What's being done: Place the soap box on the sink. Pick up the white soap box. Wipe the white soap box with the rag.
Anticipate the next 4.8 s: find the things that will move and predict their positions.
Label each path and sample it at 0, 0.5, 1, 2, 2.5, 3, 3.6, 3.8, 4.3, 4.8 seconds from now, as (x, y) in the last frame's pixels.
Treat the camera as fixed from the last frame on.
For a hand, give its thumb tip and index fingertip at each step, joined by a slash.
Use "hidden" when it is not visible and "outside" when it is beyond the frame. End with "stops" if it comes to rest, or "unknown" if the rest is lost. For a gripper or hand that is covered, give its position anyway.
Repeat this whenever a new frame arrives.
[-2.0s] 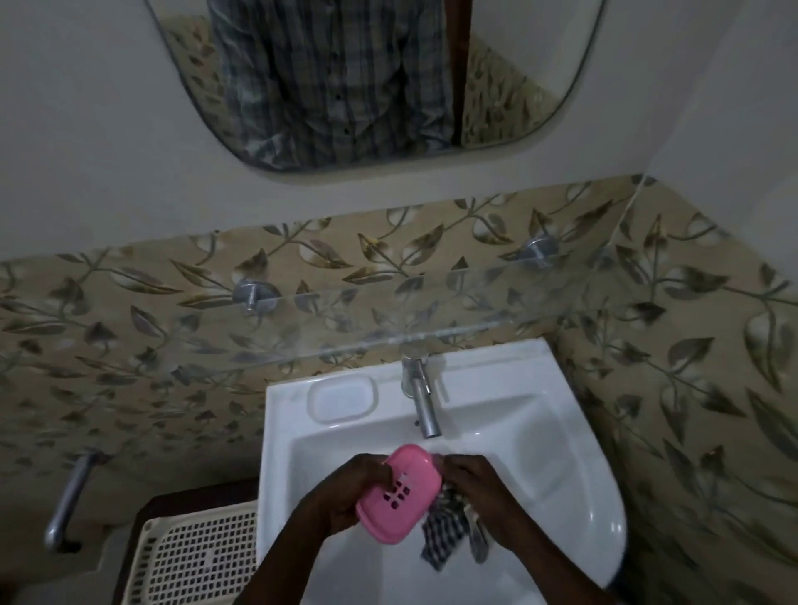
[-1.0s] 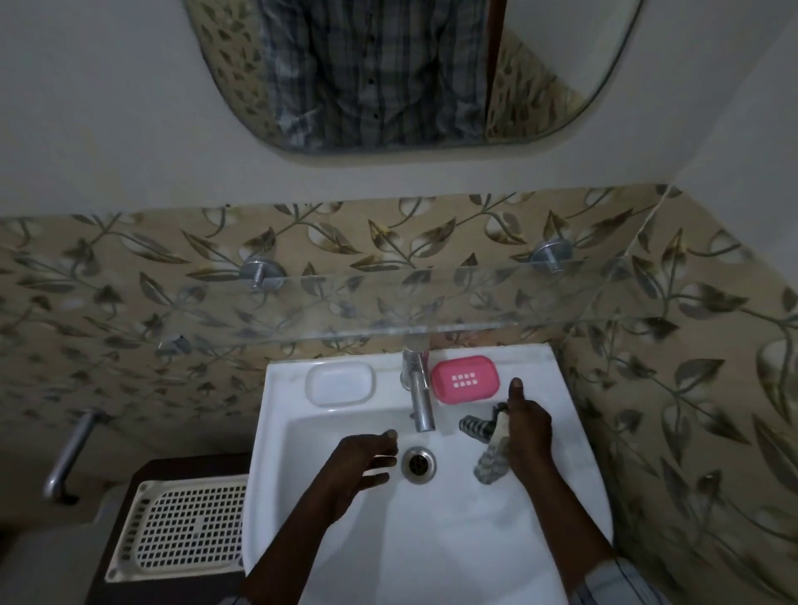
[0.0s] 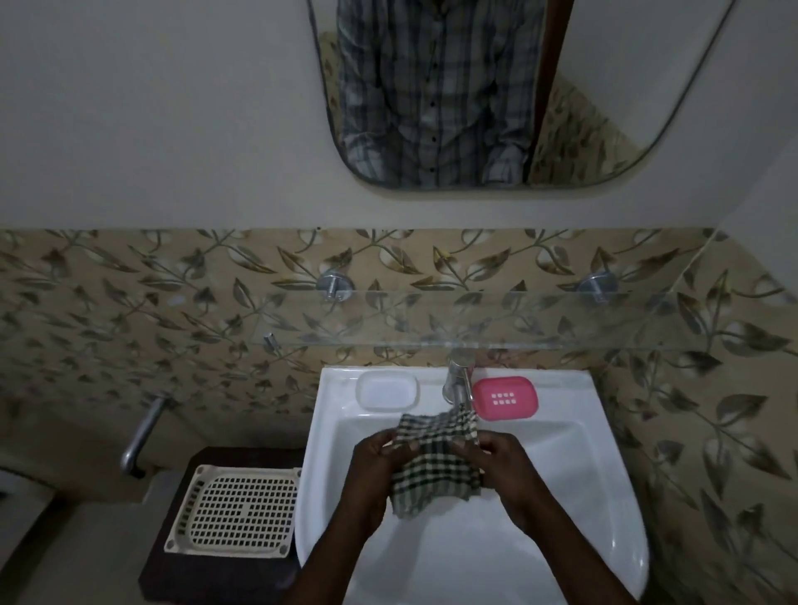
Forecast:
white soap box lid: (387, 390) (387, 390) (398, 400) (426, 478) (429, 461) (441, 503) (428, 470) (433, 455) (418, 434) (391, 427)
checkered rag: (435, 459) (433, 498) (477, 533) (491, 507) (512, 511) (466, 481) (431, 434) (449, 420) (443, 446) (416, 439)
left hand: (421, 450)/(424, 434) (362, 389)/(348, 394) (373, 415)/(365, 408) (413, 486)/(410, 452) (409, 458)/(410, 454) (454, 502)/(465, 496) (419, 424)/(455, 452) (424, 408)/(460, 432) (432, 395)/(444, 409) (406, 391)/(443, 420)
right hand: (454, 441)/(446, 440) (446, 491)/(443, 473) (487, 513)/(484, 495) (497, 487)/(496, 478) (522, 484)/(522, 470) (468, 492)/(470, 480) (431, 439)/(426, 440) (456, 416)/(447, 408) (431, 423)/(422, 408) (411, 469)/(406, 432)

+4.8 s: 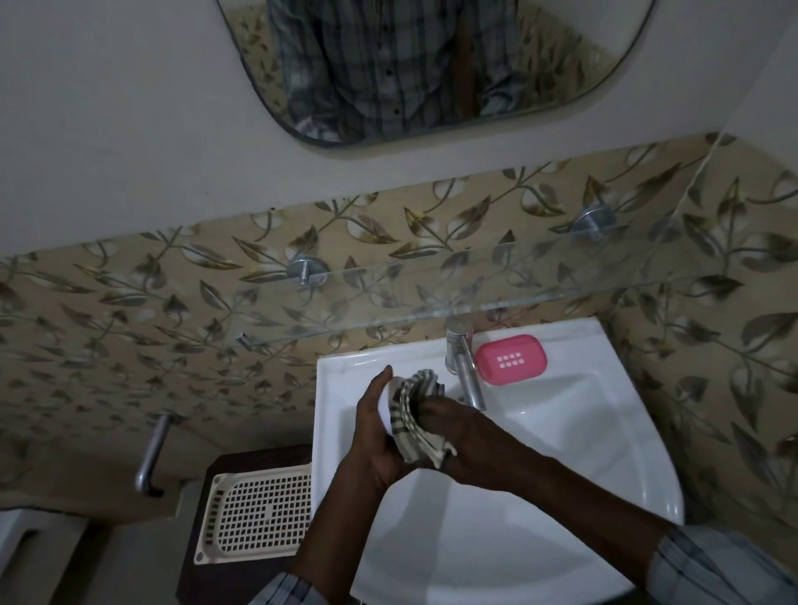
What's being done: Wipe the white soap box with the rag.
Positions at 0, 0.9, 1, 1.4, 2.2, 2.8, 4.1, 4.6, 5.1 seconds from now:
white soap box lid: (389, 409) (391, 410) (391, 410) (387, 419) (397, 423) (404, 396) (388, 419) (402, 415) (410, 413)
checkered rag: (416, 418) (407, 425) (390, 460) (413, 462) (421, 415) (426, 422) (479, 373) (416, 438) (443, 403)
left hand: (399, 369)/(444, 393) (418, 395)/(425, 401) (399, 400)/(406, 392) (396, 377)/(423, 406) (391, 377)/(401, 365) (386, 362)/(419, 375) (377, 385)/(414, 409) (403, 376)/(423, 383) (437, 428)/(410, 425)
right hand: (416, 450)/(405, 412) (393, 452)/(396, 414) (408, 487)/(389, 434) (427, 473)/(402, 446) (406, 410)/(390, 399) (413, 422)/(397, 406) (464, 370)/(462, 353) (413, 442)/(395, 424) (436, 428)/(431, 388)

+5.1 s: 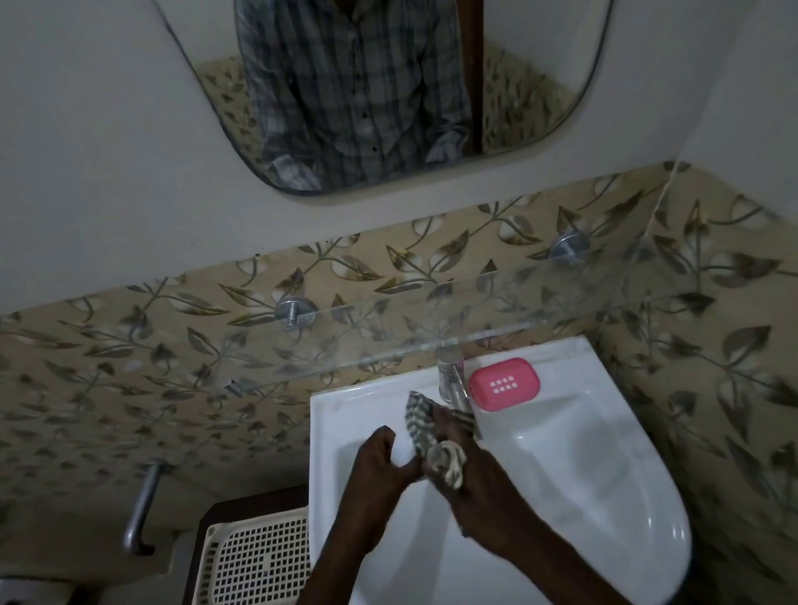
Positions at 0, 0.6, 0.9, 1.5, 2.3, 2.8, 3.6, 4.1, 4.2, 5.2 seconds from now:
white soap box lid: (404, 449) (404, 465) (401, 459) (396, 446) (393, 439) (389, 430) (411, 438) (404, 448) (403, 450) (377, 435)
checkered rag: (436, 437) (437, 434) (408, 461) (423, 407) (416, 404) (415, 413) (438, 404) (405, 429) (421, 415) (473, 417)
left hand: (432, 463)/(405, 461) (425, 484)/(427, 467) (407, 483)/(414, 471) (423, 479)/(430, 454) (419, 469)/(418, 429) (406, 451)/(415, 427) (417, 434)/(422, 422) (385, 415)/(412, 405) (391, 419)/(415, 409) (345, 396)/(388, 407)
right hand: (431, 463)/(423, 422) (433, 447)/(426, 421) (407, 467)/(398, 425) (404, 408)/(399, 399) (402, 391)/(386, 402) (407, 398)/(392, 397) (439, 395)/(421, 400) (393, 434)/(401, 418) (407, 410)/(400, 411) (457, 413)/(464, 411)

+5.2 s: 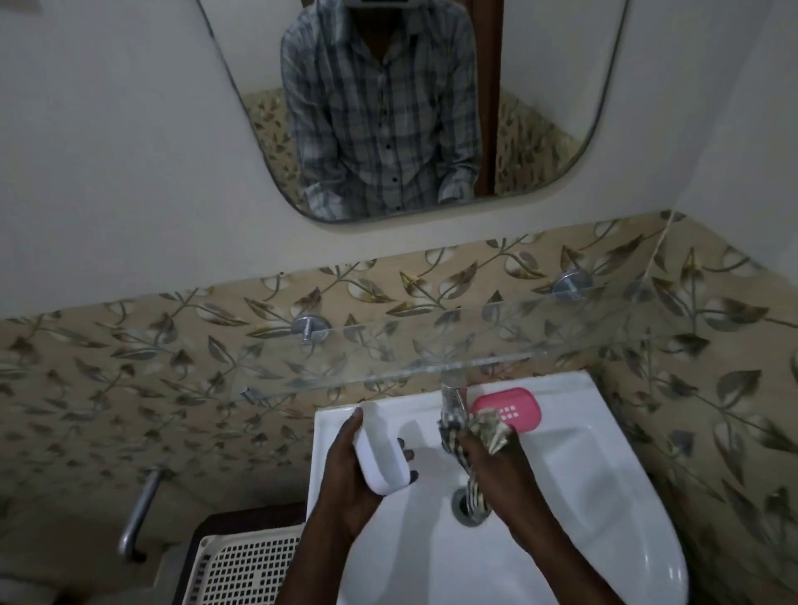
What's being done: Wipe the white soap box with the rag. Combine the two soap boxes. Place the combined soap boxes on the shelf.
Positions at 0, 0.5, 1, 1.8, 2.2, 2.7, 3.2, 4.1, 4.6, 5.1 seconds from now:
pink soap box base: (509, 410) (509, 410) (509, 410) (509, 410) (494, 415) (526, 435) (526, 457) (518, 462) (477, 432) (450, 342)
white soap box lid: (380, 452) (348, 562) (495, 447) (498, 409) (505, 405) (540, 420) (539, 437) (523, 436) (471, 387) (446, 311)
checkered rag: (474, 443) (369, 429) (383, 427) stops
left hand: (353, 411)/(393, 425) (331, 509)/(360, 522) (475, 436)/(487, 432) (506, 456)/(510, 472) (510, 444)/(500, 442) (528, 424)/(506, 386) (535, 439)/(503, 396) (506, 422)/(492, 408) (440, 399)/(421, 384) (427, 309)/(410, 324)
right hand: (458, 436)/(466, 435) (376, 397)/(383, 405) (499, 442)/(485, 437) (519, 432)/(489, 385) (514, 438)/(499, 375) (534, 449)/(512, 392) (528, 468)/(513, 405) (522, 494)/(524, 384) (485, 378)/(502, 365) (462, 291)/(485, 295)

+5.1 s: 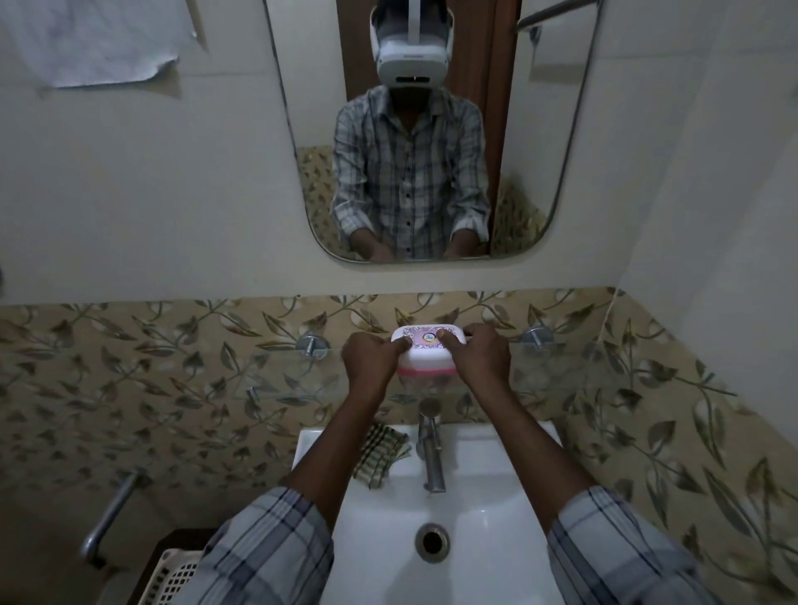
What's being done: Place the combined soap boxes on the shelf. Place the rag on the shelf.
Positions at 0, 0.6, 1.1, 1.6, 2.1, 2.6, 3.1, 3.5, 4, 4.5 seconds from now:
checkered rag: (380, 452) (380, 452) (380, 452) (343, 464) (339, 437) (360, 488) (362, 504) (342, 477) (247, 494) (146, 583)
left hand: (412, 340)/(397, 352) (340, 372)/(355, 398) (328, 486)/(353, 507) (350, 466)/(366, 466) (358, 446)/(376, 444) (374, 463)/(375, 427) (389, 479)/(380, 470) (373, 486)/(363, 449) (269, 503)/(277, 483) (166, 595)/(188, 587)
right hand: (442, 329)/(461, 336) (475, 348)/(477, 367) (375, 500)/(369, 496) (383, 518)/(367, 514) (397, 444)/(392, 458) (387, 441)/(368, 459) (382, 424)/(355, 463) (365, 489)/(374, 493) (308, 480)/(308, 468) (211, 535)/(218, 525)

